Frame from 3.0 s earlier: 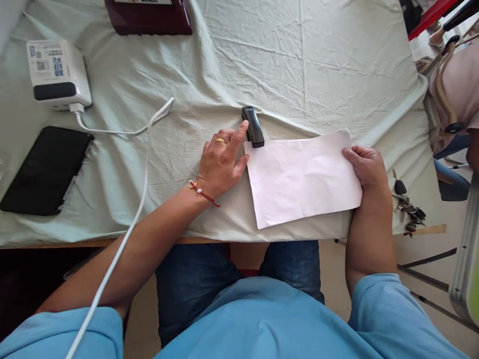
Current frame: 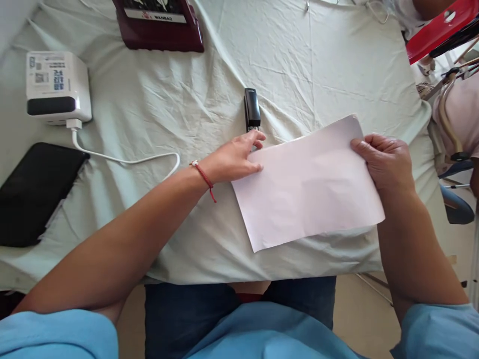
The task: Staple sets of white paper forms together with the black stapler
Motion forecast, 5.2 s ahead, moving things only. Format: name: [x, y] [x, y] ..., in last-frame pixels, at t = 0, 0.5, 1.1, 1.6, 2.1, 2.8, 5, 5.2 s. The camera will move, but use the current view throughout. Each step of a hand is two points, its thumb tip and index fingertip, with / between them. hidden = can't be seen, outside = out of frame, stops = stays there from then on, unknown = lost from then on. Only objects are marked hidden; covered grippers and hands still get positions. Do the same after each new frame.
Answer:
stack of white paper forms: [308, 186] [299, 176] [293, 174] [289, 175] [291, 180] [294, 178] [298, 177] [299, 172]
left hand: [256, 164]/[265, 144] [244, 146]/[241, 157] [238, 145]/[235, 159] [236, 142]/[238, 147] [244, 145]/[239, 151] [242, 145]/[238, 150] [238, 145]/[232, 146] [237, 144]/[244, 122]

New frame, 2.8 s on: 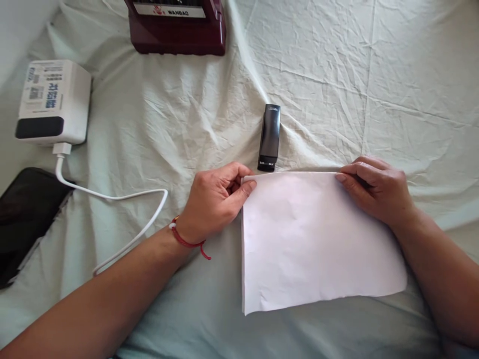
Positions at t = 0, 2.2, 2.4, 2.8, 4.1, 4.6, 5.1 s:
stack of white paper forms: [320, 239] [325, 236] [328, 230] [316, 226] [320, 227] [319, 227] [319, 222]
left hand: [255, 183]/[250, 188] [251, 180]/[243, 182] [249, 178]/[262, 155] [261, 184]/[254, 146] [256, 169]/[242, 189] [247, 173]/[261, 158] [247, 169]/[254, 157]
right hand: [339, 175]/[338, 181] [352, 171]/[350, 170] [356, 174]/[354, 184] [353, 176]/[350, 186] unknown

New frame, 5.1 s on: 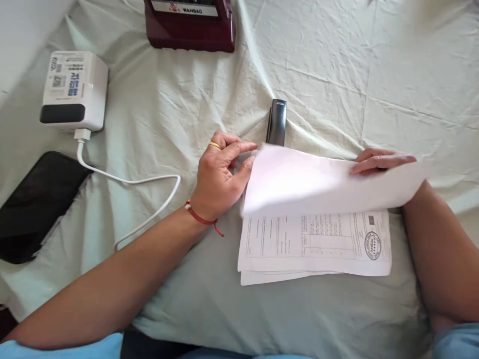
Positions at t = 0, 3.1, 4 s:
stack of white paper forms: [318, 211] [299, 242] [317, 208]
left hand: [252, 160]/[259, 149] [267, 180]/[272, 169] [260, 156]/[255, 165]
right hand: [352, 170]/[348, 174] [354, 197]/[330, 208] [356, 168]/[366, 160]

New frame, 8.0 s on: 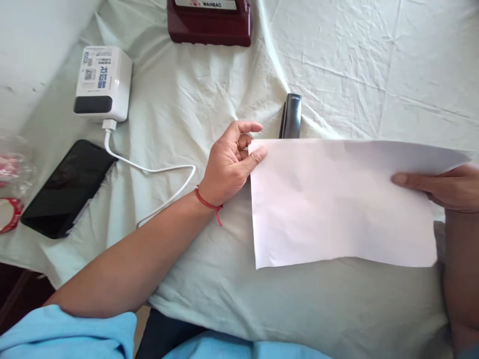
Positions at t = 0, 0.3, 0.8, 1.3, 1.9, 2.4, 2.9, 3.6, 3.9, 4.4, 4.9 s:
black stapler: [292, 118] [292, 118] [292, 118] [292, 118] [292, 118] [292, 118] [291, 117] [292, 119] [290, 121] [288, 127] [289, 121]
stack of white paper forms: [346, 202] [335, 202] [338, 213] [345, 210] [349, 203] [351, 198] [345, 201] [338, 205] [338, 206] [343, 229] [349, 196]
left hand: [274, 150]/[266, 138] [267, 158]/[272, 148] [270, 163]/[281, 164] [272, 163]/[277, 170] [260, 154]/[262, 134] [262, 159]/[281, 122] [263, 153]/[290, 131] [263, 157]/[288, 132] [260, 158]/[286, 135] [275, 153]/[283, 132] [284, 178]/[265, 181]

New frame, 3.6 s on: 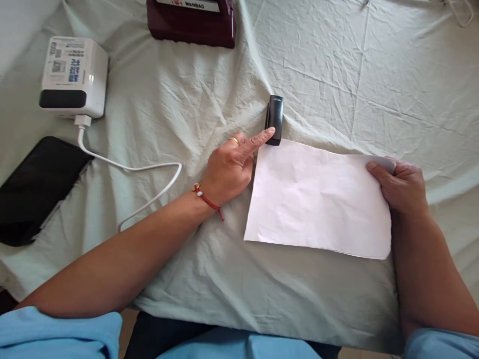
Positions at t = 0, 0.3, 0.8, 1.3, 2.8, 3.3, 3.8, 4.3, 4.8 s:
stack of white paper forms: [320, 199] [320, 201] [325, 221] [328, 189] [318, 212] [318, 214] [317, 217] [320, 223] [327, 207]
left hand: [249, 156]/[272, 131] [247, 157]/[271, 135] [260, 151]/[267, 132] [269, 174]/[251, 178] [262, 157]/[272, 139] [259, 154]/[263, 159] [258, 163]/[258, 173] [258, 178]/[250, 184] [266, 162]/[266, 168]
right hand: [357, 165]/[371, 176] [358, 165]/[372, 176] [367, 172]/[383, 181] [391, 159]/[395, 168] [354, 177]/[374, 187] [352, 176]/[375, 188] [371, 169]/[373, 183] [365, 167]/[369, 175] [396, 160]/[394, 170]

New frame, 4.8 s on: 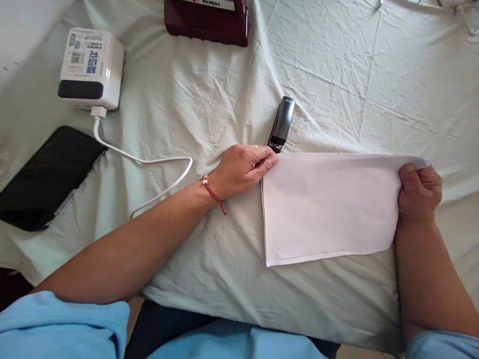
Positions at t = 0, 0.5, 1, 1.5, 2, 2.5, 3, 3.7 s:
stack of white paper forms: [332, 206] [329, 208] [330, 207] [333, 198] [329, 200] [328, 201] [324, 202] [322, 202]
left hand: [274, 160]/[273, 166] [273, 162]/[268, 172] [273, 167]/[275, 160] [275, 162]/[263, 169] [273, 165]/[266, 164] [274, 156]/[279, 153] [266, 154]/[269, 147] [263, 152]/[266, 124]
right hand: [402, 163]/[398, 173] [392, 161]/[390, 173] [388, 166]/[388, 167] [407, 165]/[400, 173] [374, 173]/[383, 172] [378, 171]/[384, 176] [372, 167]/[386, 151] [364, 177]/[376, 177]

